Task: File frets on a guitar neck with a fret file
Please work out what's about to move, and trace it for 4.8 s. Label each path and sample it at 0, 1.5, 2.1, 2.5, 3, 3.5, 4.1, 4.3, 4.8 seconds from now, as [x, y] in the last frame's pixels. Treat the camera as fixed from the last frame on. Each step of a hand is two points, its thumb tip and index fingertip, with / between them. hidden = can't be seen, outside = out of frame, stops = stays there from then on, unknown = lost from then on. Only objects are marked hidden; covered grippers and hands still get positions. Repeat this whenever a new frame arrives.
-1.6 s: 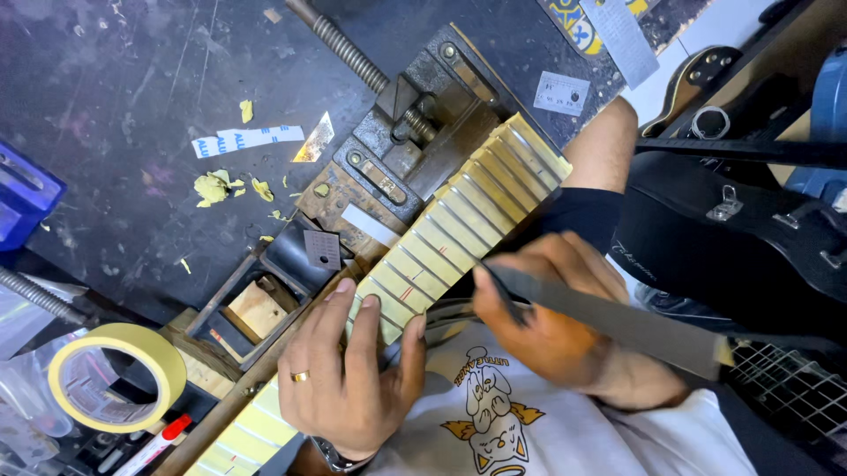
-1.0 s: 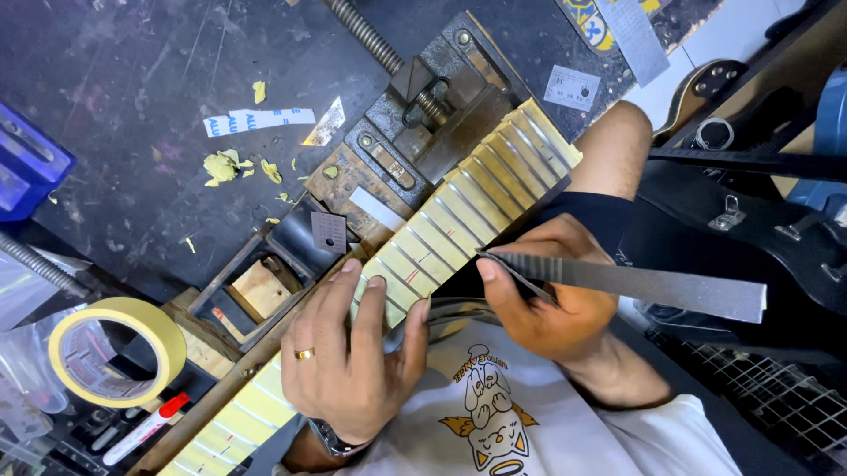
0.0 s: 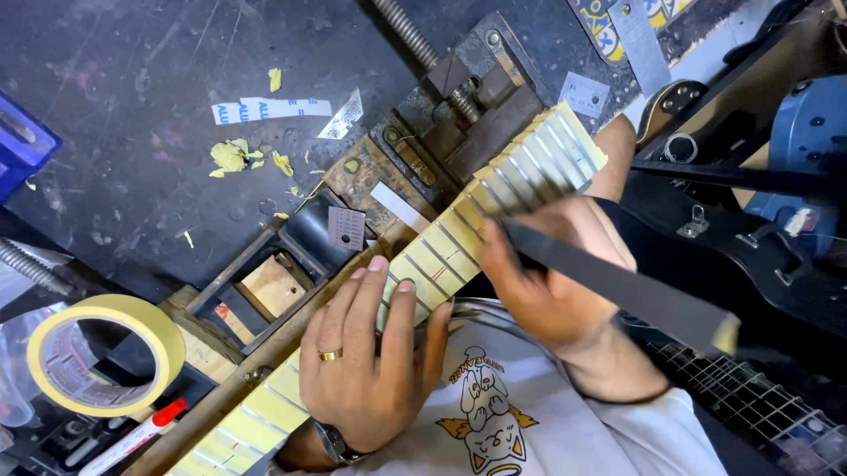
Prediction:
folded dark gray sandpaper strip: [615, 284] [644, 285] [674, 307] [643, 314] [644, 306] [612, 314] [657, 311] [652, 336] [609, 337]
right hand: [488, 220]/[510, 229] [501, 232]/[522, 246] [548, 256]/[564, 269] [515, 254]/[523, 259] [511, 242]/[527, 248] [526, 244]/[539, 295] [555, 274]/[560, 278] [553, 272]/[556, 264] [521, 256]/[529, 249]

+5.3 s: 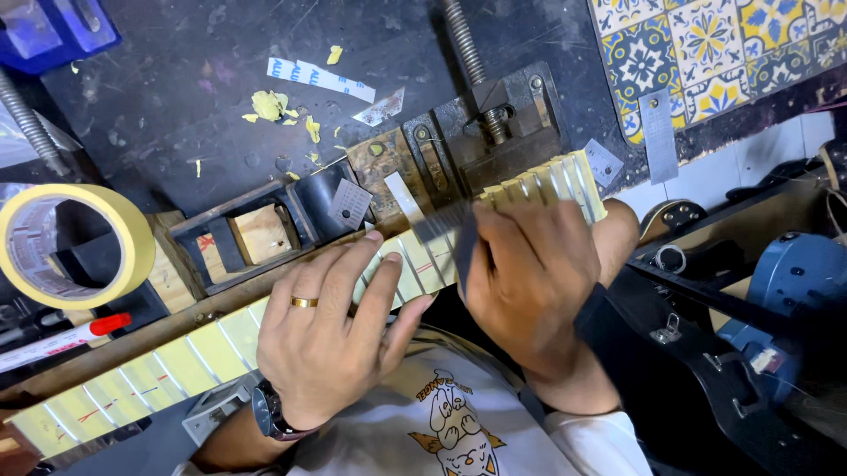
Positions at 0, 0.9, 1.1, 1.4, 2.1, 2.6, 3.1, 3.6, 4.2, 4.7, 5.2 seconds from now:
folded dark gray sandpaper strip: [461, 238] [629, 313] [639, 303] [650, 311] [657, 331] [657, 359] [650, 285] [650, 293] [730, 287] [649, 350] [521, 456]
left hand: [434, 294]/[394, 259] [432, 296]/[393, 261] [425, 298]/[386, 266] [429, 309]/[385, 270] [428, 315]/[387, 282] [424, 311]/[384, 278] [417, 303]/[382, 265] [417, 293]/[381, 262] [422, 295]/[383, 262] [425, 309]/[386, 268] [386, 402]/[392, 352]
right hand: [482, 205]/[476, 220] [529, 308]/[535, 319] [554, 312]/[563, 340] [557, 329]/[563, 330] [547, 332]/[554, 330] [532, 324]/[537, 320] [516, 263]/[528, 280] [516, 258]/[522, 279] [610, 288]/[598, 294] [529, 313]/[538, 320] [407, 377]/[416, 363]

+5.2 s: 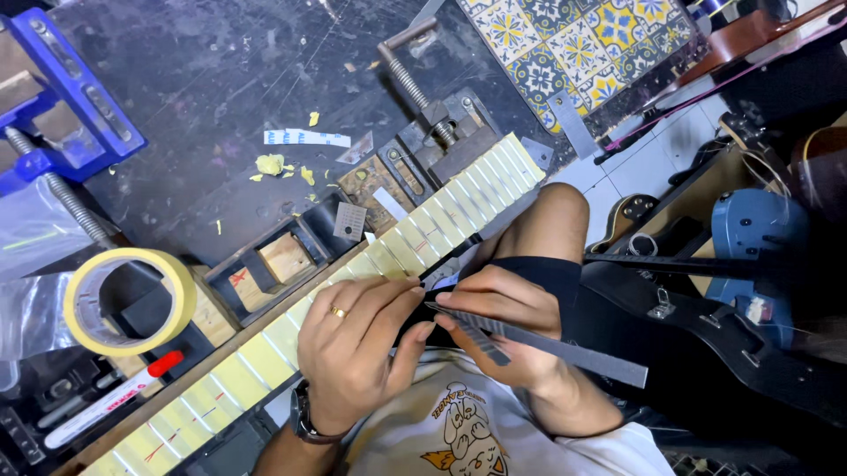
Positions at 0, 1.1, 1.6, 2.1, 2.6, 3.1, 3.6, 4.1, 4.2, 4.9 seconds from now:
folded dark gray sandpaper strip: [540, 344] [460, 329] [507, 262] [509, 256] [505, 318] [451, 338] [502, 293] [483, 273] [485, 282] [492, 293]
left hand: [427, 322]/[421, 296] [399, 298]/[412, 264] [406, 294]/[411, 281] [407, 298]/[407, 286] [406, 298]/[405, 289] [385, 305]/[399, 277] [421, 309]/[409, 287] [414, 309]/[408, 286] [408, 302]/[404, 296] [414, 305]/[409, 295]
right hand: [437, 314]/[441, 301] [442, 361]/[423, 270] [461, 275]/[431, 280] [445, 273]/[428, 274] [446, 309]/[439, 291] [420, 296]/[419, 286] [450, 306]/[435, 296] [444, 293]/[425, 293] [441, 300]/[421, 298] [439, 310]/[431, 299]

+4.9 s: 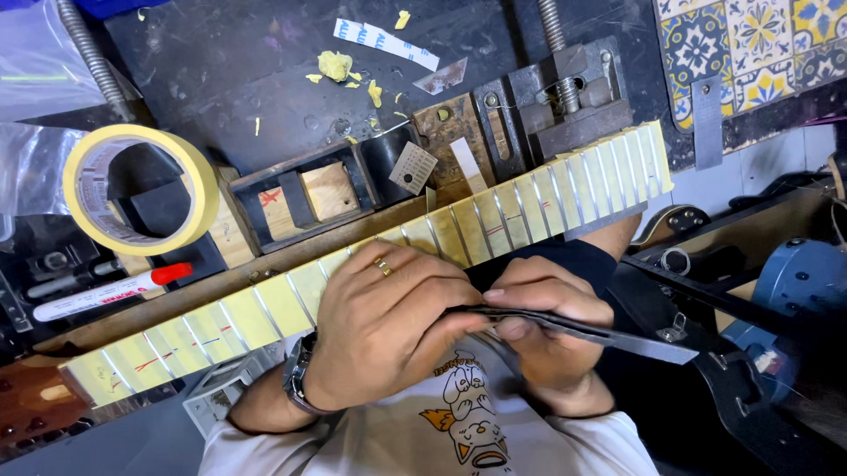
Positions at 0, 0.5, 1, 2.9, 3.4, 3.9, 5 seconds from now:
folded dark gray sandpaper strip: [582, 332] [586, 353] [563, 388] [665, 347] [658, 352] [678, 346] [653, 290]
left hand: [486, 319]/[476, 298] [477, 323]/[474, 310] [455, 322]/[476, 315] unknown
right hand: [505, 324]/[490, 299] [508, 305]/[493, 294] [468, 346]/[487, 326] [582, 316]/[576, 309] [574, 325]/[569, 315] [580, 309]/[583, 293] [539, 228]/[554, 240]

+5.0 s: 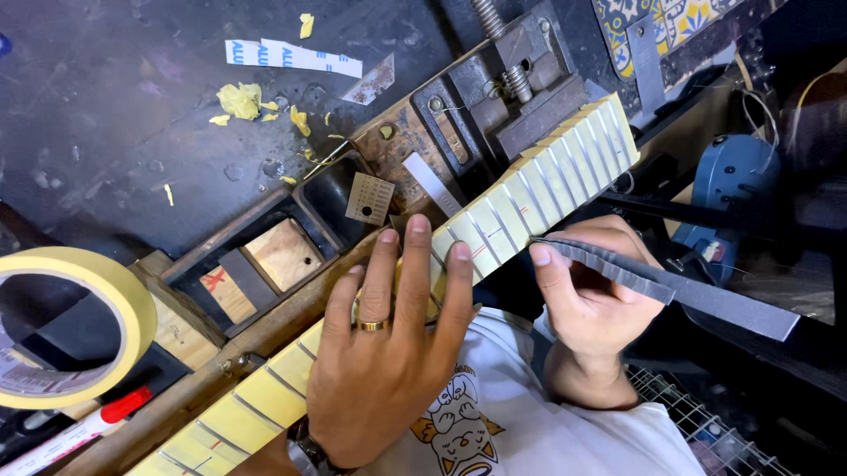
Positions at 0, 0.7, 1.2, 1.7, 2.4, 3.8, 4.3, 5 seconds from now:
folded dark gray sandpaper strip: [666, 283] [655, 222] [652, 210] [607, 238] [624, 232] [603, 244] [657, 260] [666, 226]
left hand: [460, 298]/[462, 249] [456, 295]/[457, 254] [465, 287]/[462, 250] [477, 283]/[472, 252] [470, 271]/[465, 247] [497, 287]/[463, 254] [493, 279]/[465, 250] [493, 288]/[466, 253]
right hand: [537, 239]/[553, 245] [514, 188]/[523, 223] [516, 175]/[550, 238] [513, 163]/[543, 231] [507, 177]/[526, 198] [517, 178]/[522, 190] [525, 196]/[540, 210] [526, 185]/[545, 213]

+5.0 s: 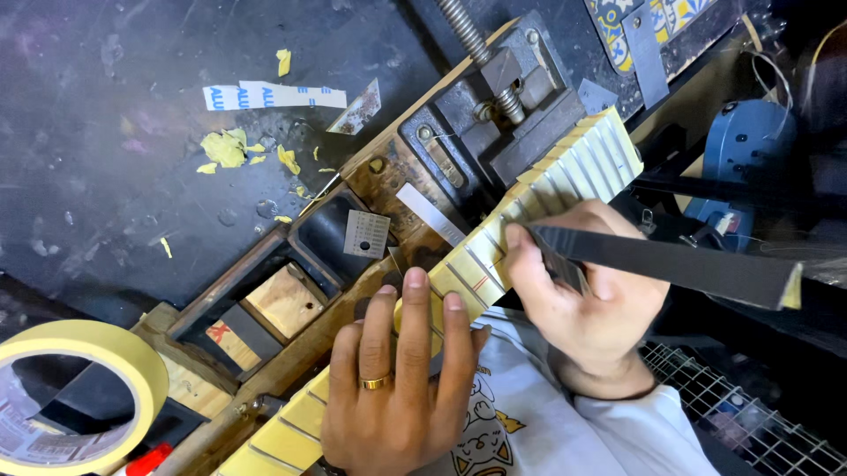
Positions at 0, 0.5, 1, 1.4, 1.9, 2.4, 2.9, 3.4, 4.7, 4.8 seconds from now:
folded dark gray sandpaper strip: [662, 260] [636, 252] [650, 328] [654, 344] [638, 355] [620, 340] [695, 305] [687, 302] [657, 314] [648, 333]
right hand: [514, 219]/[536, 248] [495, 214]/[518, 230] [531, 256]/[540, 265] [535, 263]/[549, 269] [538, 266]/[554, 274] [531, 260]/[532, 263] [564, 268]/[571, 273] [541, 264]/[574, 305] [536, 254]/[550, 268] [538, 257]/[551, 272]

